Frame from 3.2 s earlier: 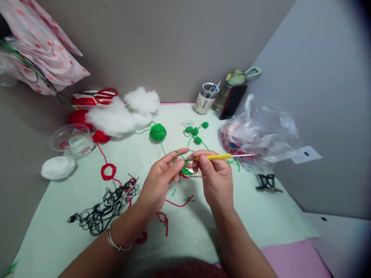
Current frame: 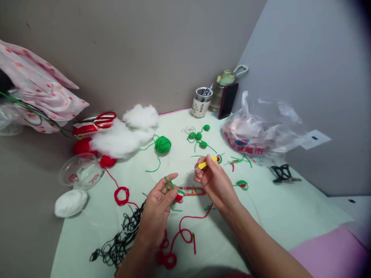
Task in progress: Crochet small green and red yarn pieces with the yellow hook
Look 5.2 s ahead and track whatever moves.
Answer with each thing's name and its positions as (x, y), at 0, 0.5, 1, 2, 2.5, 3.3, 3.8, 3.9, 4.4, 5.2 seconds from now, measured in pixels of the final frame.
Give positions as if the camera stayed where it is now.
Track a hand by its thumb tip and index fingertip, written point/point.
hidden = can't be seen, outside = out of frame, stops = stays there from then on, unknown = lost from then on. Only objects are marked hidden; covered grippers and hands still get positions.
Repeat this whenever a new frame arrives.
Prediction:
yellow crochet hook: (206, 163) (212, 185) (206, 206) (202, 182) (195, 178) (199, 176) (205, 180) (203, 185) (206, 194) (198, 196)
small red, white and green crochet piece: (179, 196) (170, 183) (171, 184) (176, 189) (179, 192) (174, 199) (179, 198) (182, 200) (177, 195) (178, 194)
left hand: (181, 186)/(176, 174) (170, 179)/(166, 173) (172, 182)/(166, 174) (171, 184)/(168, 176) (176, 189)/(165, 167) (178, 200)/(172, 170) (181, 196)/(180, 180) (185, 198)/(183, 184) (182, 194)/(178, 177) (173, 191)/(174, 190)
right hand: (206, 154)/(199, 163) (191, 185)/(185, 185) (187, 197)/(174, 195) (185, 183)/(179, 184) (185, 179)/(180, 183) (192, 176)/(186, 185) (192, 183)/(185, 188) (186, 188)/(178, 191) (185, 191)/(177, 188) (177, 196)/(180, 194)

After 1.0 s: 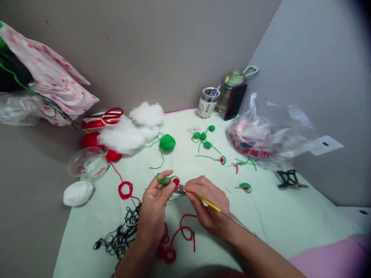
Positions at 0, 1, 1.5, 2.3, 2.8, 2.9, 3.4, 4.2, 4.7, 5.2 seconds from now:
yellow crochet hook: (209, 204) (206, 181) (199, 176) (203, 174) (209, 179) (206, 184) (209, 192) (201, 194) (209, 196) (208, 198)
small red, white and green crochet piece: (174, 181) (179, 186) (182, 189) (177, 196) (182, 195) (185, 197) (180, 192) (181, 191) (179, 195) (180, 194)
left hand: (176, 180)/(170, 171) (175, 181)/(172, 174) (180, 186)/(169, 165) (181, 197)/(175, 168) (184, 193)/(184, 178) (188, 196)/(187, 182) (186, 191)/(181, 175) (177, 188)/(177, 187) (176, 188)/(177, 188) (179, 188)/(177, 188)
right hand: (190, 195)/(178, 191) (189, 181)/(183, 181) (189, 177)/(183, 181) (196, 174)/(189, 183) (196, 181)/(188, 185) (190, 186)/(181, 188) (188, 188)/(181, 185) (180, 193)/(183, 191) stops

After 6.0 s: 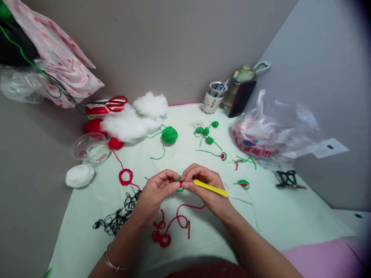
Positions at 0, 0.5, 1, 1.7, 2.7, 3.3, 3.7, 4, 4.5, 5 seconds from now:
yellow crochet hook: (210, 188) (211, 186) (209, 188) (211, 189) (212, 184) (211, 185) (209, 178) (212, 176) (223, 183) (263, 154)
small red, white and green crochet piece: (180, 185) (181, 186) (180, 188) (181, 187) (182, 185) (182, 188) (183, 190) (189, 193) (201, 204) (217, 166)
left hand: (183, 181)/(180, 180) (181, 182)/(174, 188) (183, 184)/(179, 186) (182, 181)/(179, 183) (181, 180)/(181, 178) (174, 178)/(172, 183) (176, 177)/(172, 180) (178, 181)/(176, 179) (161, 159)/(162, 157) (160, 161)/(159, 148)
right hand: (181, 184)/(187, 184) (181, 187)/(188, 185) (180, 189)/(187, 187) (181, 187)/(186, 186) (184, 182)/(189, 181) (182, 187)/(189, 185) (184, 186)/(192, 185) (192, 186)/(198, 184) (203, 198)/(207, 191) (229, 158)/(233, 157)

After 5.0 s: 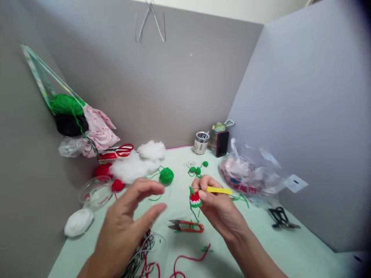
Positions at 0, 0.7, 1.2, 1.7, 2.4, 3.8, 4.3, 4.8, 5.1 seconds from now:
yellow crochet hook: (219, 190) (198, 191) (193, 199) (192, 193) (191, 184) (192, 187) (190, 179) (192, 181) (189, 190)
small red, white and green crochet piece: (195, 199) (170, 186) (170, 183) (168, 184) (169, 182) (170, 189) (173, 187) (171, 184) (170, 188)
left hand: (158, 197)/(158, 188) (165, 183)/(166, 183) (170, 183)/(170, 188) (168, 184)/(170, 189) (167, 183)/(171, 186) (166, 184)/(165, 186) (106, 174)/(123, 163) (170, 184)/(171, 172) (169, 184)/(165, 167)
right hand: (199, 193)/(205, 193) (172, 186)/(176, 186) (172, 185)/(173, 188) (169, 182)/(173, 185) (172, 178)/(173, 179) (171, 189)/(175, 187) (172, 179)/(177, 180) (171, 179)/(176, 180) (170, 186)/(169, 186)

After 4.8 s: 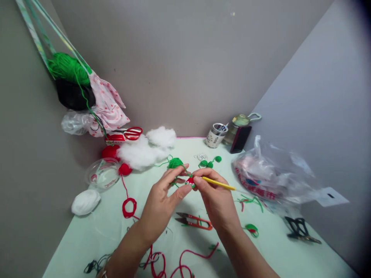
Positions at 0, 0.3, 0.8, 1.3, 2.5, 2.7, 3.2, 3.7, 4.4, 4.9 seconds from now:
yellow crochet hook: (218, 183) (218, 196) (225, 210) (221, 233) (235, 238) (234, 213) (212, 243) (231, 184) (226, 215) (207, 228)
small red, white and green crochet piece: (191, 182) (190, 187) (186, 184) (187, 185) (183, 181) (184, 181) (181, 180) (185, 183) (182, 182) (187, 185)
left hand: (190, 182)/(190, 167) (189, 181)/(182, 160) (189, 183)/(177, 155) (189, 182)/(180, 157) (176, 185)/(182, 171) (178, 185)/(185, 172) (176, 183)/(174, 162) (181, 187)/(189, 172) (184, 180)/(171, 157) (187, 184)/(182, 160)
right hand: (192, 177)/(195, 178) (192, 186)/(191, 185) (197, 191)/(186, 186) (195, 197)/(183, 192) (201, 207)/(189, 207) (202, 198)/(191, 196) (190, 207)/(176, 201) (206, 181)/(197, 185) (197, 198)/(190, 190) (194, 203)/(181, 191)

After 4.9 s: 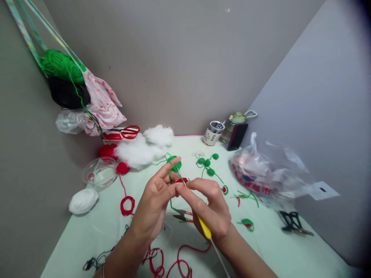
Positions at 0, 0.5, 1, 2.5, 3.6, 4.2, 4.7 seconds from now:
yellow crochet hook: (202, 222) (219, 197) (225, 193) (230, 184) (236, 202) (219, 179) (226, 188)
small red, white and green crochet piece: (183, 181) (173, 178) (175, 177) (180, 185) (180, 182) (186, 186) (187, 184)
left hand: (183, 180)/(178, 158) (176, 177)/(171, 155) (177, 174)/(173, 154) (183, 184)/(179, 159) (179, 180)/(177, 160) (186, 183)/(184, 164) (187, 180)/(187, 166)
right hand: (190, 199)/(176, 187) (199, 190)/(186, 185) (200, 189)/(189, 185) (213, 184)/(203, 182) (209, 196)/(196, 191) (208, 177)/(199, 178) (205, 180)/(197, 178)

